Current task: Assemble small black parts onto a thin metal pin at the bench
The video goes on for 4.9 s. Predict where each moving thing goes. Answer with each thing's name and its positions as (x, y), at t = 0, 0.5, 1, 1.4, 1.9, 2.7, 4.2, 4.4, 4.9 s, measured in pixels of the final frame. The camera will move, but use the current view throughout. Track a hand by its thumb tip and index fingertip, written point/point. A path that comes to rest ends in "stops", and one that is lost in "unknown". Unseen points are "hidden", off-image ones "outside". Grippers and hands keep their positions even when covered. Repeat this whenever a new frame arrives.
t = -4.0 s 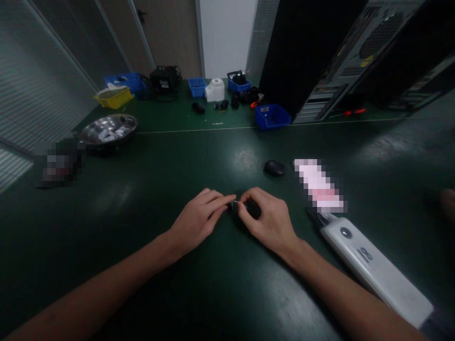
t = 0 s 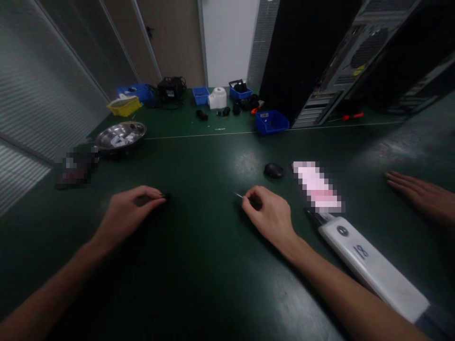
black-handled tool with thin metal pin: (253, 202) (250, 205) (247, 207) (247, 207) (245, 210) (249, 206) (247, 211) (249, 209) (248, 205)
small black plastic part: (164, 196) (227, 199) (228, 201) (228, 203) (231, 207) (232, 203) (230, 203) (231, 203) (218, 198)
left hand: (160, 199)/(156, 196) (225, 202)/(226, 200) (226, 205)/(232, 201) (225, 205)/(232, 202) (225, 210)/(236, 208) (225, 206)/(238, 200) stops
right hand: (246, 198)/(247, 200) (243, 201)/(244, 203) (239, 205)/(240, 206) (239, 205)/(239, 207) (237, 208)/(236, 208) (238, 203)/(240, 207) (237, 209)/(235, 210) (239, 206)/(238, 207) (240, 203)/(241, 204)

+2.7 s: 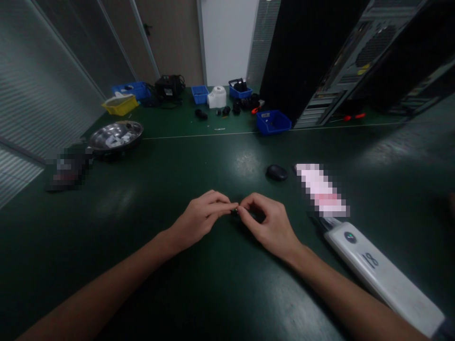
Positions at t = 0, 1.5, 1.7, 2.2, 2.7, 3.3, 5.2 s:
small black plastic part: (234, 209) (233, 209) (233, 209) (219, 203) (219, 211) (213, 212) hidden
left hand: (226, 212)/(240, 206) (227, 211)/(237, 206) (227, 213)/(238, 204) (225, 213)/(240, 204) (220, 215)/(235, 199) (214, 218)/(222, 213) unknown

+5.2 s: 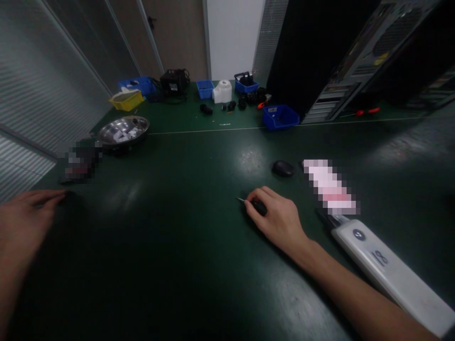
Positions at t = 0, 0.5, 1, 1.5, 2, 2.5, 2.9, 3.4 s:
black-handled tool with thin metal pin: (257, 206) (257, 206) (256, 206) (257, 206) (252, 211) (251, 212) (250, 215) (255, 208)
small black plastic part: hidden hidden hidden (232, 204) (229, 204) (230, 209) (232, 210) (221, 202)
right hand: (249, 202)/(249, 204) (249, 202)/(249, 204) (249, 203)/(249, 203) (248, 203)/(250, 204) (245, 209)/(247, 209) (244, 211)/(245, 210) (241, 213)/(242, 211) (248, 206)/(250, 207)

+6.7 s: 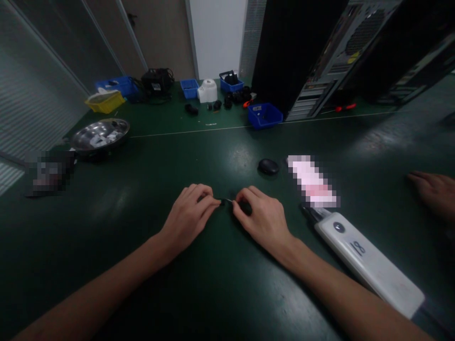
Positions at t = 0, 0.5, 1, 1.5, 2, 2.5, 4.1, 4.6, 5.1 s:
black-handled tool with thin metal pin: (242, 206) (242, 208) (240, 210) (239, 212) (243, 206) (248, 201) stops
small black plastic part: (222, 202) (218, 202) (217, 204) (221, 208) (207, 200) (218, 199) hidden hidden hidden
left hand: (215, 207)/(221, 203) (213, 204)/(221, 201) (213, 204)/(221, 200) (214, 209)/(225, 204) (213, 209)/(229, 192) (216, 205)/(225, 197) unknown
right hand: (236, 203)/(238, 204) (234, 205)/(236, 206) (232, 207)/(234, 209) (231, 209)/(232, 210) (235, 202)/(236, 205) (241, 197)/(242, 201) stops

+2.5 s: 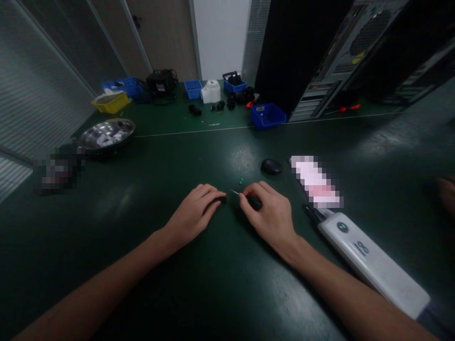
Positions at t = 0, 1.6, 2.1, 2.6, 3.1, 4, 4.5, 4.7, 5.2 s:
black-handled tool with thin metal pin: (251, 200) (252, 197) (252, 198) (251, 200) (247, 204) (241, 212) (242, 211) (243, 210) (243, 207)
small black plastic part: hidden hidden hidden (89, 193) (223, 201) (223, 210) (222, 207) (220, 208) (207, 217)
right hand: (244, 195)/(245, 199) (243, 194)/(246, 198) (242, 194)/(245, 199) (242, 196)/(244, 200) (238, 201)/(240, 204) (232, 211)/(232, 211) (232, 209)/(233, 210) (233, 209)/(234, 211) (235, 204)/(236, 205)

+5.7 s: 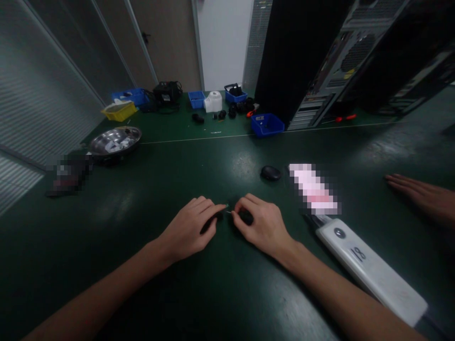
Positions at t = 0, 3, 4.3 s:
small black plastic part: hidden (114, 199) (225, 210)
left hand: (217, 221)/(228, 210) (110, 206)/(115, 201) (219, 214)/(229, 210)

